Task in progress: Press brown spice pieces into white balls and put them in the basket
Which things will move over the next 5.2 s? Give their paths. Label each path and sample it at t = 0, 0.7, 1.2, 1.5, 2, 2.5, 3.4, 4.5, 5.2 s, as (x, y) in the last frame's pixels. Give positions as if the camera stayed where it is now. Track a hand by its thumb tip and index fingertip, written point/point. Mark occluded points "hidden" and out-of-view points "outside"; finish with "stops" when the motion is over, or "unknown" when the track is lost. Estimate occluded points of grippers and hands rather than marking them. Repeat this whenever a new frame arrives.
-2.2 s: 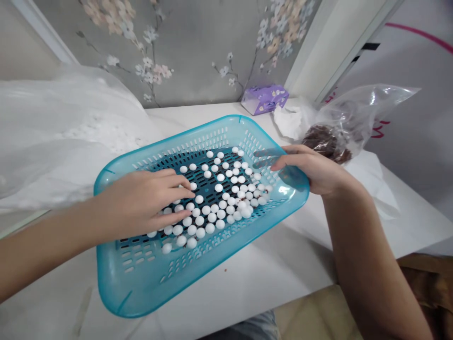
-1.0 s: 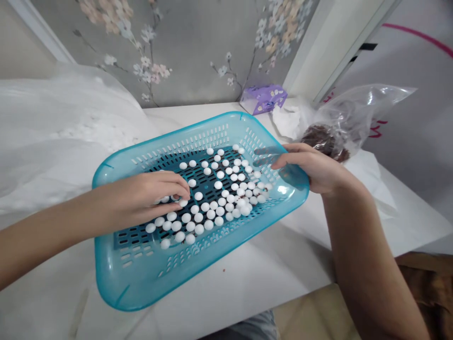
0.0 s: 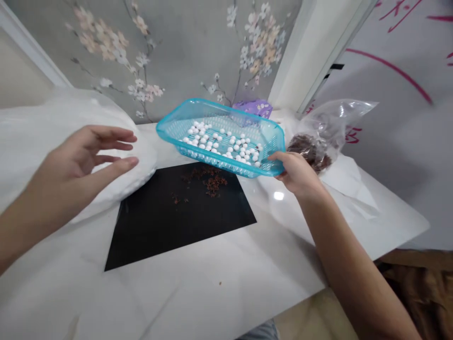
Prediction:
turquoise plastic basket: (221, 139) (202, 117) (180, 123) (178, 128) stops
small white ball: hidden hidden hidden hidden (110, 171) (170, 189) (164, 200) (176, 209) (176, 208)
brown spice piece: hidden hidden hidden hidden hidden hidden (183, 200) (177, 202) (175, 205)
right hand: (267, 159)/(272, 158) (269, 139)/(258, 144) (252, 155)/(247, 163) (243, 163)/(241, 170) (240, 166)/(239, 174) (207, 190)/(206, 187) (188, 202)/(185, 202) (187, 207)/(178, 199) (179, 215)/(176, 206)

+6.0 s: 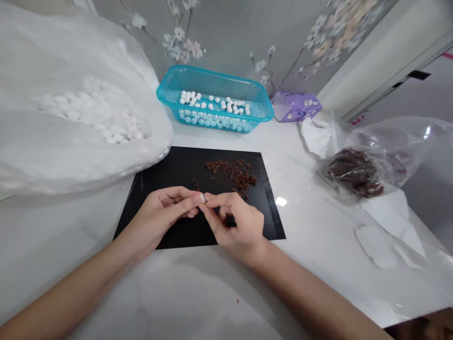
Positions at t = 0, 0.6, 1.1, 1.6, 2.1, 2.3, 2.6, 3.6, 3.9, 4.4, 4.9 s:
small white ball: (203, 198) (171, 174) (186, 177) stops
small white ball: hidden hidden hidden hidden hidden (176, 175) (199, 194) (201, 204) (200, 202) (175, 173) (175, 175)
left hand: (204, 198)/(205, 200) (168, 174)/(168, 168) (109, 154)/(105, 147) (116, 154)/(103, 152) (126, 156)/(122, 145) (173, 180)/(171, 172) (199, 198)/(198, 191) (200, 208)/(201, 200) (201, 205)/(202, 199) (174, 181)/(176, 171) (95, 145)/(92, 133)
right hand: (208, 208)/(208, 209) (231, 186)/(232, 182) (239, 191)/(230, 186) (234, 187)/(226, 181) (216, 192)/(213, 193) (212, 194)/(214, 187) (210, 196)/(223, 188) (205, 209)/(217, 201) (202, 207)/(218, 203) (237, 181)/(238, 176) (242, 182)/(239, 181)

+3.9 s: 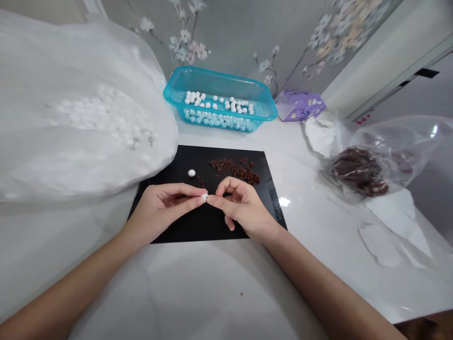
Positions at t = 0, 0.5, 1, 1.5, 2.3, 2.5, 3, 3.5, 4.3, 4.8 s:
small white ball: (205, 197) (181, 170) stops
small white ball: hidden hidden hidden hidden (186, 176) (204, 191) (205, 193) (203, 196) (183, 166) (184, 166)
brown spice piece: hidden hidden hidden hidden (218, 186) (217, 189) (211, 193) hidden hidden hidden
left hand: (206, 200)/(206, 194) (180, 177)/(181, 168) (107, 142)/(103, 131) (118, 149)/(107, 138) (190, 183)/(184, 169) (203, 194)/(205, 186) (205, 199)/(206, 189) (203, 202)/(205, 193) (179, 183)/(183, 165) unknown
right hand: (206, 201)/(222, 198) (240, 178)/(241, 173) (245, 179)/(243, 179) (245, 177)/(239, 176) (223, 184)/(226, 176) (222, 187)/(228, 177) (215, 192)/(225, 186) (208, 199)/(223, 197) (243, 177)/(243, 178) (245, 171)/(242, 173)

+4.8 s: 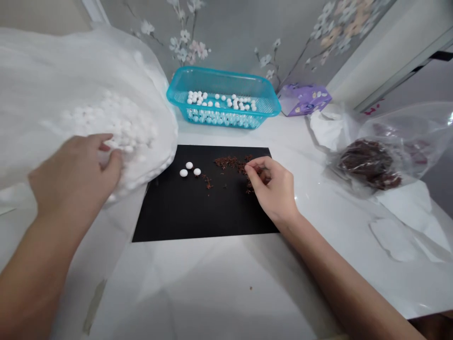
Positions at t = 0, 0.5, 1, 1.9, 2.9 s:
small white ball: hidden hidden (179, 178) (216, 193) (216, 197)
right hand: (250, 168)/(247, 170) (247, 171)/(245, 170) (228, 182)/(228, 183) (225, 197)/(220, 194) (219, 207)/(216, 195)

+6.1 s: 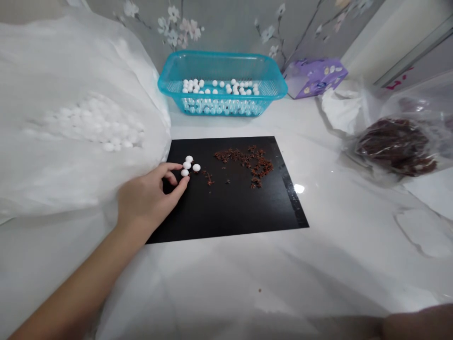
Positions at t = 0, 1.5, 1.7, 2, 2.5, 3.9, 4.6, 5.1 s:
small white ball: hidden hidden (155, 151) (212, 191) (216, 192) (213, 188) (212, 188) (214, 192)
brown spice piece: hidden hidden hidden hidden (228, 176) (221, 192) stops

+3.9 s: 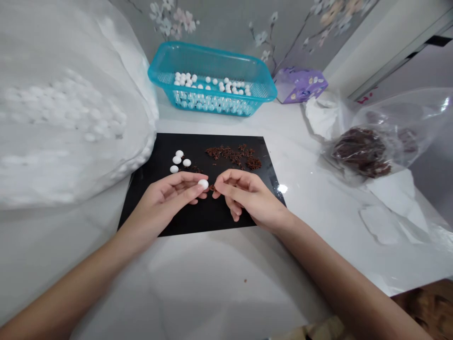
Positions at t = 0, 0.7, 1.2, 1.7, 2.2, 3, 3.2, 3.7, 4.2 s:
small white ball: (203, 184) (203, 184) (205, 188) (212, 202) (210, 198) (210, 195) stops
left hand: (204, 186)/(208, 180) (204, 186)/(206, 180) (208, 191)/(210, 182) (216, 209)/(216, 202) (214, 205)/(214, 198) (213, 200)/(212, 193) stops
right hand: (216, 183)/(217, 190) (220, 191)/(220, 194) (217, 181)/(214, 183) (212, 190)/(214, 191) (215, 192)/(213, 192) (219, 189)/(214, 191) (218, 190)/(213, 192) (213, 203)/(210, 191) (212, 203)/(210, 195)

